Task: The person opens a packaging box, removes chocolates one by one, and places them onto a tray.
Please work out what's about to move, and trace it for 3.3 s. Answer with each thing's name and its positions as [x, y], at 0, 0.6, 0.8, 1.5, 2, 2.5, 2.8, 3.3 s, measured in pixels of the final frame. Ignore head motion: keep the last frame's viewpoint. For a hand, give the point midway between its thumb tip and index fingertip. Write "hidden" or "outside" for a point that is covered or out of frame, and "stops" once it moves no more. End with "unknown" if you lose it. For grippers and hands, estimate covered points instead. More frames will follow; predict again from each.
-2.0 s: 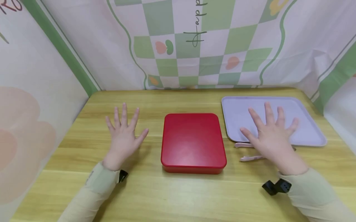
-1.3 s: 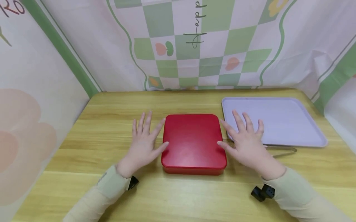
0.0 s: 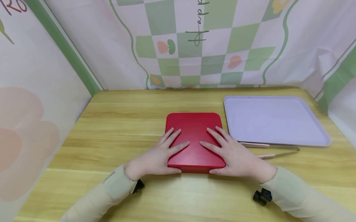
red square tin lid: [195, 139] [196, 139] [195, 137] [196, 138] [194, 134] [197, 133] [198, 130] [200, 120]
left hand: [192, 157] [193, 157] [193, 156] [192, 156] [190, 151] [187, 150] [185, 147] [176, 120]
right hand: [212, 157] [212, 158] [212, 156] [214, 157] [218, 146] [223, 144] [229, 138] [237, 114]

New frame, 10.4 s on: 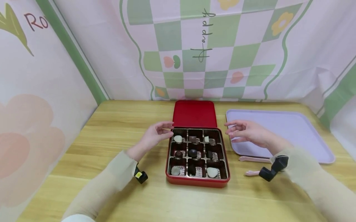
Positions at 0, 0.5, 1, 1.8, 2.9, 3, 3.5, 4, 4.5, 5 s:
pink-tipped tongs: [263, 166] [263, 166] [263, 166] [263, 166] [267, 167] [267, 167] [268, 165] [267, 156] [259, 146] [250, 138]
left hand: [180, 129] [179, 139] [180, 146] stops
right hand: [234, 130] [239, 139] [243, 144] [260, 161] [271, 170] [271, 170] [272, 168] [271, 158] [262, 149] [256, 140]

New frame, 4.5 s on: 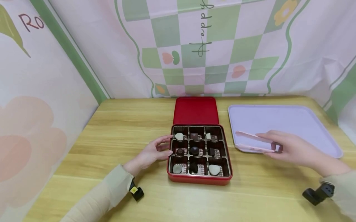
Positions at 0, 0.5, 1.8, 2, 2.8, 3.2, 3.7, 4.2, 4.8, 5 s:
pink-tipped tongs: [263, 144] [252, 136] [233, 128] [232, 127] [228, 129] [227, 129] [230, 128] [230, 127] [231, 125] [234, 122]
white square chocolate: [208, 136] [208, 136] [208, 136] [208, 136] [208, 136] [208, 134] [209, 132] [208, 132] [208, 128] [209, 125]
right hand: [266, 146] [259, 137] [238, 128] [237, 129] [231, 131] [231, 131] [234, 130] [235, 130] [237, 126] [239, 124]

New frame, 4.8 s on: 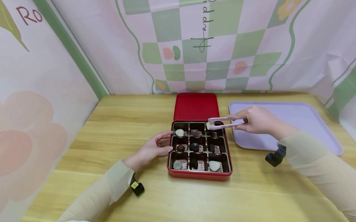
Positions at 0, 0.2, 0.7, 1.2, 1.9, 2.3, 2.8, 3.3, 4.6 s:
pink-tipped tongs: [233, 121] [235, 119] [249, 111] [259, 107] [257, 108] [256, 108] [257, 107] [260, 107] [240, 116]
white square chocolate: [209, 125] [210, 122] [224, 112] [236, 105] [237, 110] stops
right hand: [238, 123] [240, 121] [256, 114] [266, 109] [263, 110] [262, 110] [263, 109] [267, 109] [244, 119]

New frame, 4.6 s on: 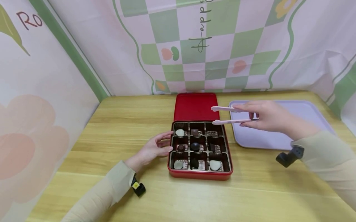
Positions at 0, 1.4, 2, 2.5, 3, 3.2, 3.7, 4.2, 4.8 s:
pink-tipped tongs: [239, 115] [235, 134] [233, 136] [232, 137] [228, 139] [228, 139] [228, 138] [230, 137] [231, 137]
right hand: [243, 118] [241, 135] [240, 137] [238, 138] [234, 141] [233, 141] [233, 139] [236, 138] [237, 138]

